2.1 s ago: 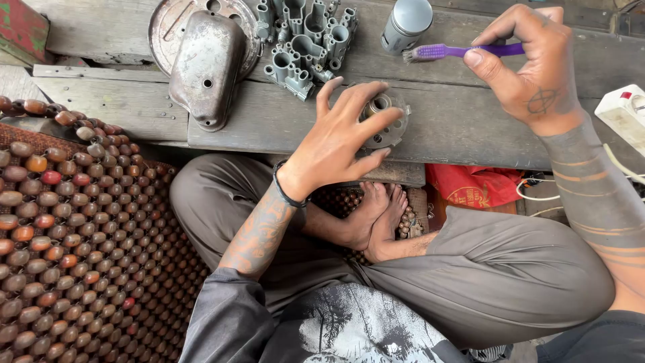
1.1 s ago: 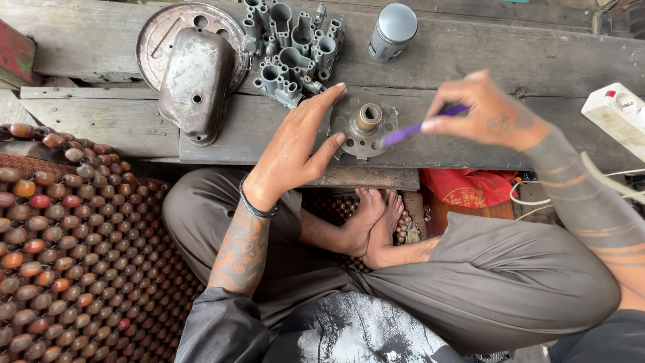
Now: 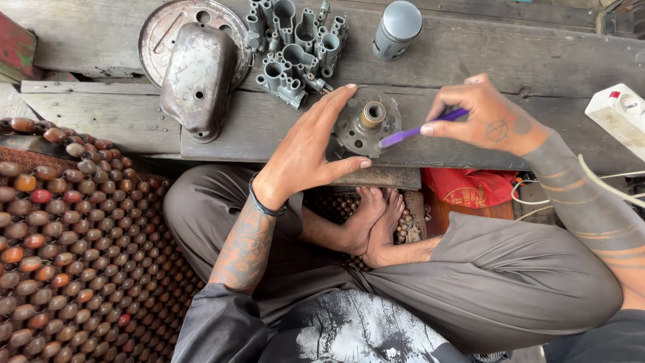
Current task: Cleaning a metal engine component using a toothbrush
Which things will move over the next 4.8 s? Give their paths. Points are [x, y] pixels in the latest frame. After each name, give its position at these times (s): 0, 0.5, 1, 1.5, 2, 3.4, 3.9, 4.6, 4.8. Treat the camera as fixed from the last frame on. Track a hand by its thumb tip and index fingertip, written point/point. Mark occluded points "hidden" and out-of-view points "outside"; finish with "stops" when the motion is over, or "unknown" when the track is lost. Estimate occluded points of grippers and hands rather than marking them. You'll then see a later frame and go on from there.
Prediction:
purple toothbrush: [423, 129] [435, 113] [439, 108] [429, 124] [426, 132] [430, 121] [436, 113] [423, 135] [435, 114]
right hand: [428, 132]/[439, 131] [437, 116]/[448, 112] [442, 111]/[452, 108] [433, 130]/[444, 125] [434, 137]/[447, 134] [433, 124]/[445, 122] [438, 118]/[450, 116] [428, 140]/[441, 136] [438, 120]/[450, 116]

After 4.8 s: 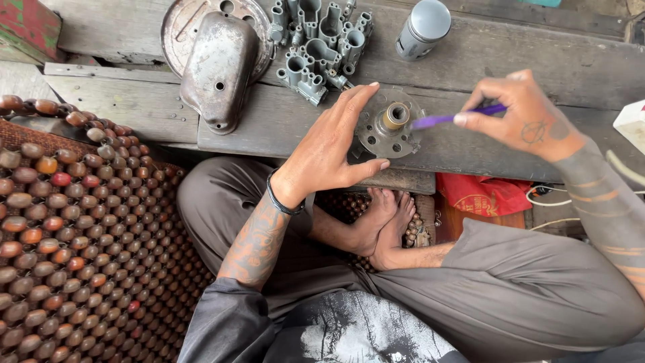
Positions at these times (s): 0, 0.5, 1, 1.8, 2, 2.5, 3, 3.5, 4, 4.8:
purple toothbrush: [457, 117] [450, 124] [440, 139] [437, 139] [455, 115] [440, 131] [433, 140] [440, 132] [456, 116] [447, 123]
right hand: [460, 123]/[472, 120] [454, 128]/[467, 127] [448, 144]/[464, 139] [443, 145]/[459, 141] [458, 119]/[471, 119] [445, 137]/[460, 134] [441, 143]/[455, 140] [447, 136]/[464, 135] [459, 120]/[470, 118] [448, 128]/[462, 127]

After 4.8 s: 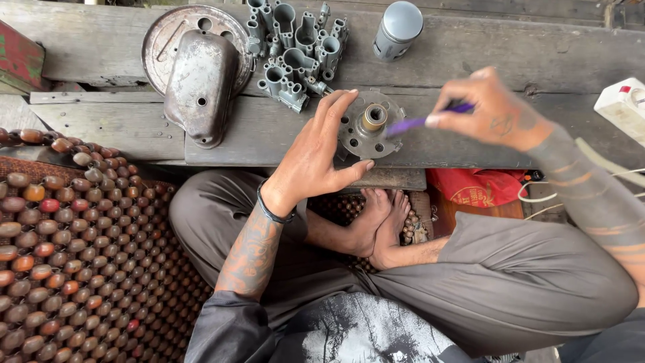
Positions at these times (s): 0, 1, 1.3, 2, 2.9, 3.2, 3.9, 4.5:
purple toothbrush: [429, 119] [420, 131] [419, 133] [429, 124] [431, 114] [433, 112] [419, 128] [421, 132]
right hand: [430, 124]/[445, 122] [428, 136]/[439, 133] [426, 137]/[439, 135] [432, 129]/[445, 127] [433, 119]/[443, 118] [433, 116]/[445, 115] [423, 132]/[439, 127] [425, 136]/[439, 134]

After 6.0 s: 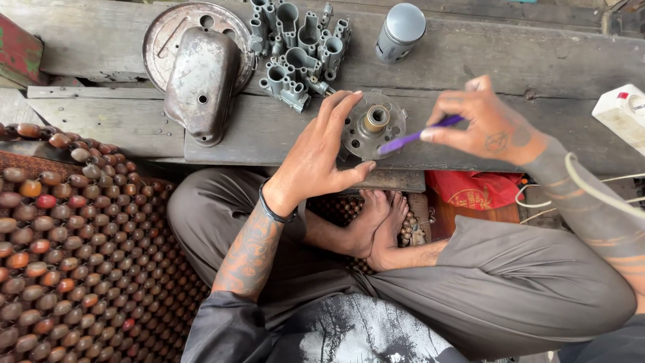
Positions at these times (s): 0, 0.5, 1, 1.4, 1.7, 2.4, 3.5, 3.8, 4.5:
purple toothbrush: [420, 134] [424, 132] [439, 109] [419, 138] [419, 137] [433, 117] [420, 137] [421, 137] [440, 111]
right hand: [427, 139]/[442, 134] [430, 136]/[441, 135] [442, 115]/[454, 112] [426, 140]/[438, 139] [425, 139]/[438, 137] [437, 122]/[450, 120] [427, 140]/[442, 136] [427, 139]/[442, 137] [442, 116]/[453, 115]

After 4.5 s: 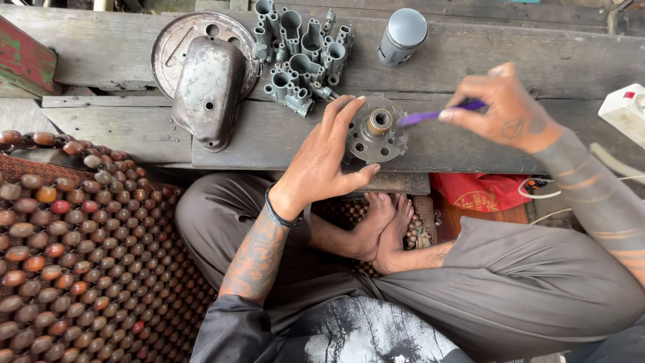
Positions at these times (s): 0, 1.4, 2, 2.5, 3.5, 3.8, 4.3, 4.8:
purple toothbrush: [441, 114] [424, 137] [426, 134] [424, 138] [427, 131] [429, 130] [422, 141] [443, 113]
right hand: [444, 119]/[455, 118] [430, 141]/[446, 138] [433, 140]/[446, 135] [432, 144]/[442, 139] [432, 136]/[442, 136] [434, 134]/[446, 133] [431, 145]/[441, 139] [447, 118]/[459, 117]

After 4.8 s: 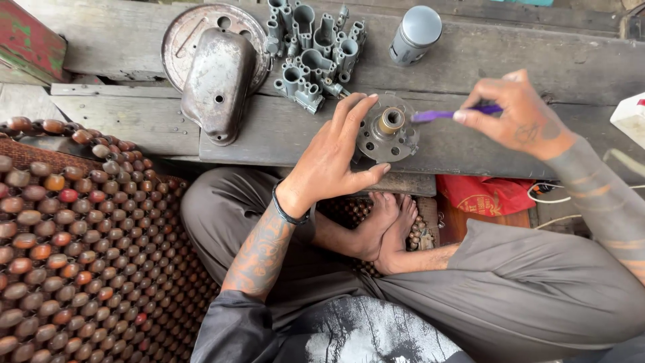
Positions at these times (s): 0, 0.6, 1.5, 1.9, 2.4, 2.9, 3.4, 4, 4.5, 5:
purple toothbrush: [456, 114] [459, 111] [455, 111] [445, 128] [452, 117] [432, 144] [457, 115] [457, 112] [433, 139] [448, 126]
right hand: [459, 119]/[471, 118] [462, 117]/[474, 115] [458, 116]/[470, 117] [449, 131]/[460, 133] [455, 122]/[465, 122] [441, 148]/[453, 143] [461, 121]/[472, 121] [460, 117]/[471, 118] [443, 146]/[454, 140] [452, 131]/[462, 131]

